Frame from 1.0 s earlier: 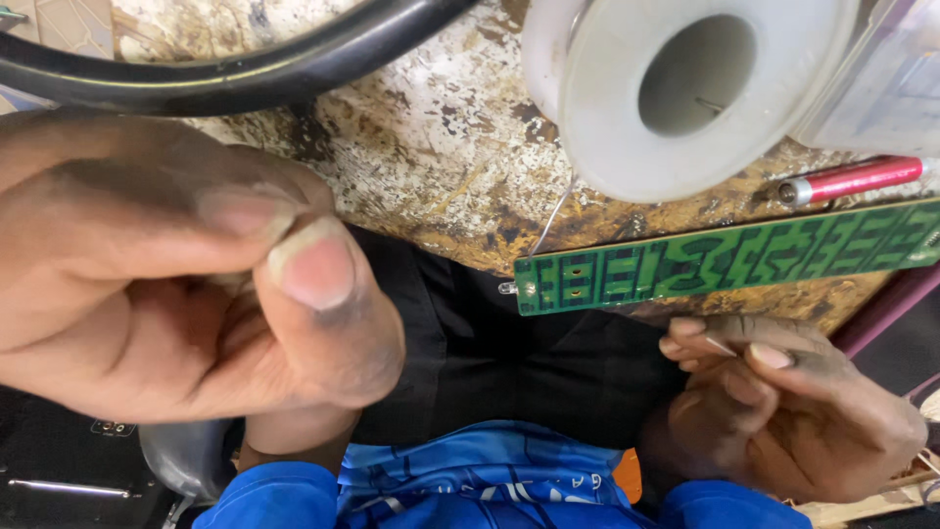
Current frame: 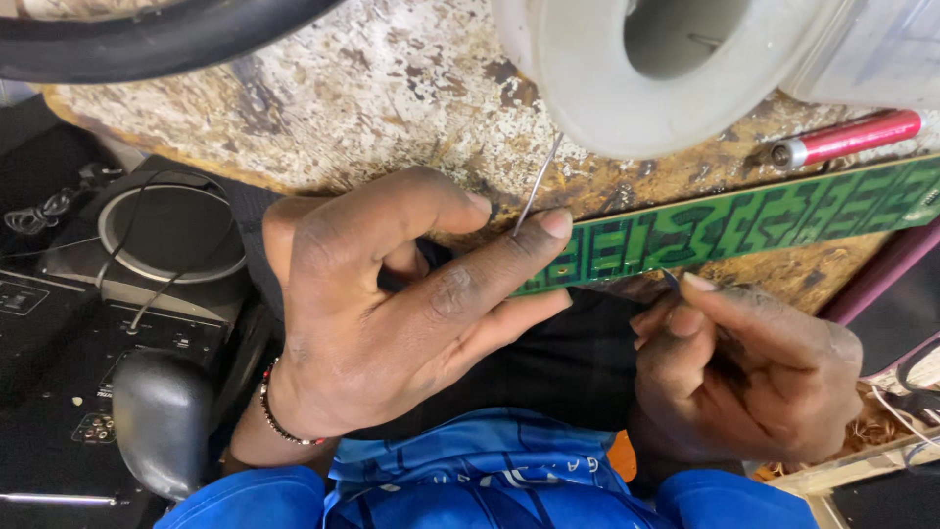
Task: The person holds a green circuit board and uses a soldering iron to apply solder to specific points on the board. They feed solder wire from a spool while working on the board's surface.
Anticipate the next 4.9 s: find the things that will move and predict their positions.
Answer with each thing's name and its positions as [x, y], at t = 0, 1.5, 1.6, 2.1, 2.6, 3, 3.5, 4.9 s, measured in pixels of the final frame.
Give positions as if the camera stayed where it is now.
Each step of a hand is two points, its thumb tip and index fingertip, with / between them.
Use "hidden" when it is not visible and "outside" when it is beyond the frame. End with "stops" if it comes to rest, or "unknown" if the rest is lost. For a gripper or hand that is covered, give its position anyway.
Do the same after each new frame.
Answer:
left hand: [558, 297]/[545, 219] [558, 280]/[547, 229] [558, 279]/[543, 227] [535, 283]/[533, 226] [575, 296]/[547, 234] stops
right hand: [708, 291]/[694, 284] [696, 297]/[691, 282] [697, 296]/[692, 282] [692, 297]/[689, 279] [698, 296]/[695, 270] [698, 291]/[699, 270] stops

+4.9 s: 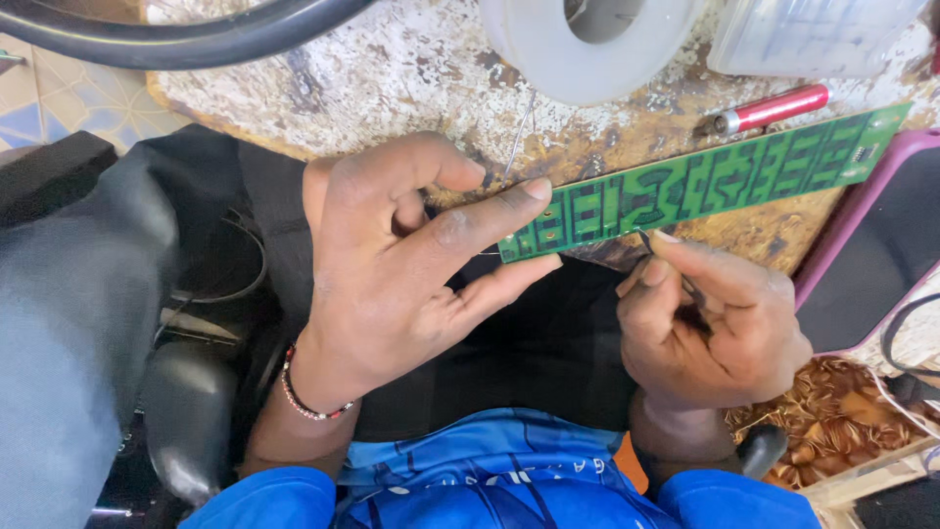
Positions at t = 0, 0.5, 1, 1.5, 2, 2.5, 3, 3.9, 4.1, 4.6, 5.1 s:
small metal blade: [648, 244] [648, 244] [648, 244] [647, 245] [647, 243] [649, 243] [650, 241] [711, 267] [707, 264] [652, 245] [649, 240]
right hand: [669, 252]/[673, 234] [676, 243]/[665, 239] [677, 242]/[669, 241] [675, 243]/[669, 240] [674, 246]/[670, 237] [677, 244]/[670, 238] [673, 245]/[674, 235] [717, 296]/[738, 268] [725, 288]/[743, 258] [677, 245]/[670, 233] [675, 238]/[668, 230]

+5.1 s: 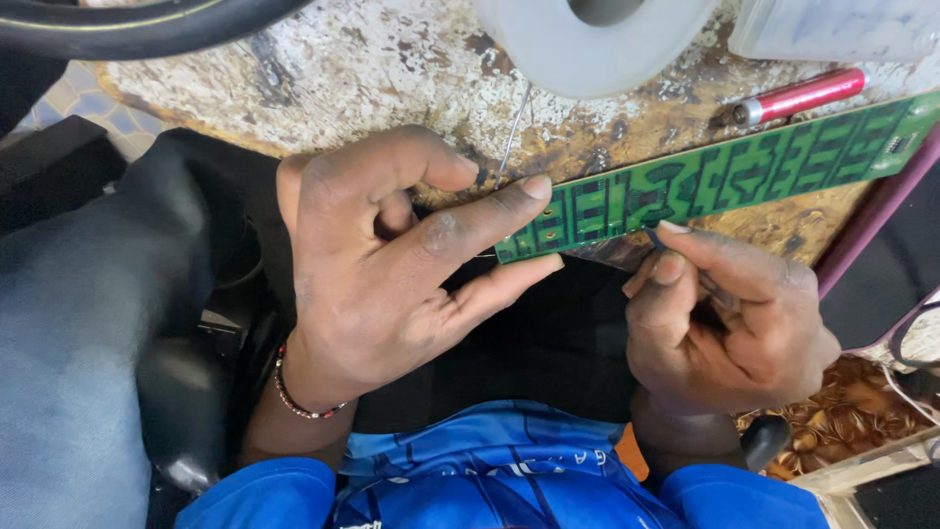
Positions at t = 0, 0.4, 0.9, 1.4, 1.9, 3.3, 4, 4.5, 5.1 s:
green circuit board: [717, 176] [717, 176] [718, 178] [709, 182] [689, 169] [678, 169] stops
small metal blade: [656, 241] [654, 241] [659, 242] [756, 274] [602, 263] [595, 253] stops
left hand: [568, 259]/[533, 189] [565, 264]/[532, 187] [567, 269]/[536, 192] [565, 263]/[531, 191] [568, 293]/[533, 184] [565, 276]/[518, 184] stops
right hand: [685, 240]/[677, 230] [679, 241]/[676, 229] [695, 252]/[687, 232] [760, 292]/[787, 255] [630, 257]/[627, 254] [611, 263]/[619, 250] stops

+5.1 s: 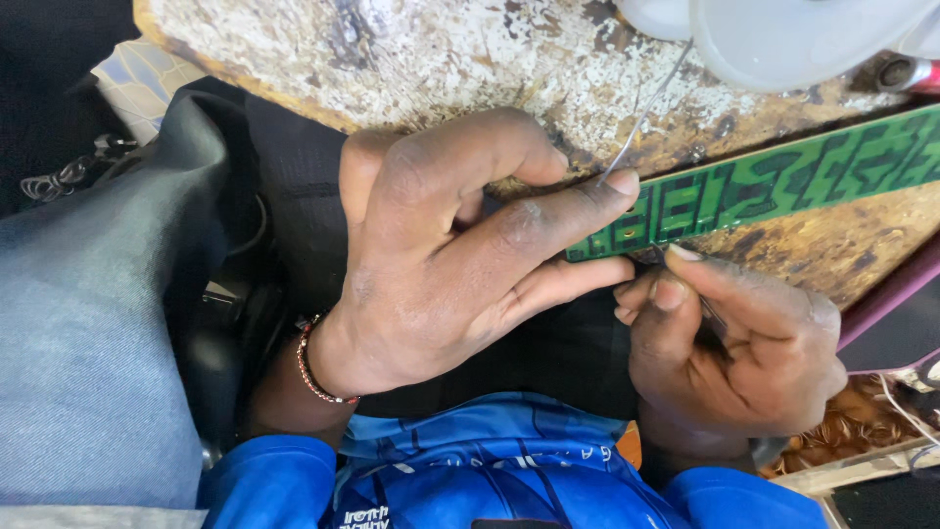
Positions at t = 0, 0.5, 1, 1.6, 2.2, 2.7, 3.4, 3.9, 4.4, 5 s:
green circuit board: [797, 175] [793, 175] [797, 175] [796, 177] [805, 186] [809, 185] [814, 184] [817, 181] [818, 182] [861, 175]
small metal blade: [660, 257] [659, 257] [658, 258] [669, 264] [673, 276] [680, 272] stops
left hand: [632, 280]/[612, 175] [629, 280]/[611, 178] [635, 279]/[612, 175] [633, 278]/[612, 177] [652, 286]/[622, 206] [655, 285]/[624, 202] [655, 283]/[626, 202] [653, 278]/[626, 200] [653, 275]/[625, 201] [662, 279]/[630, 217]
right hand: [679, 275]/[687, 256] [681, 272]/[686, 254] [681, 274]/[682, 255] [690, 282]/[684, 259] [694, 284]/[698, 266] [694, 283]/[698, 269] [698, 283]/[695, 266] stops

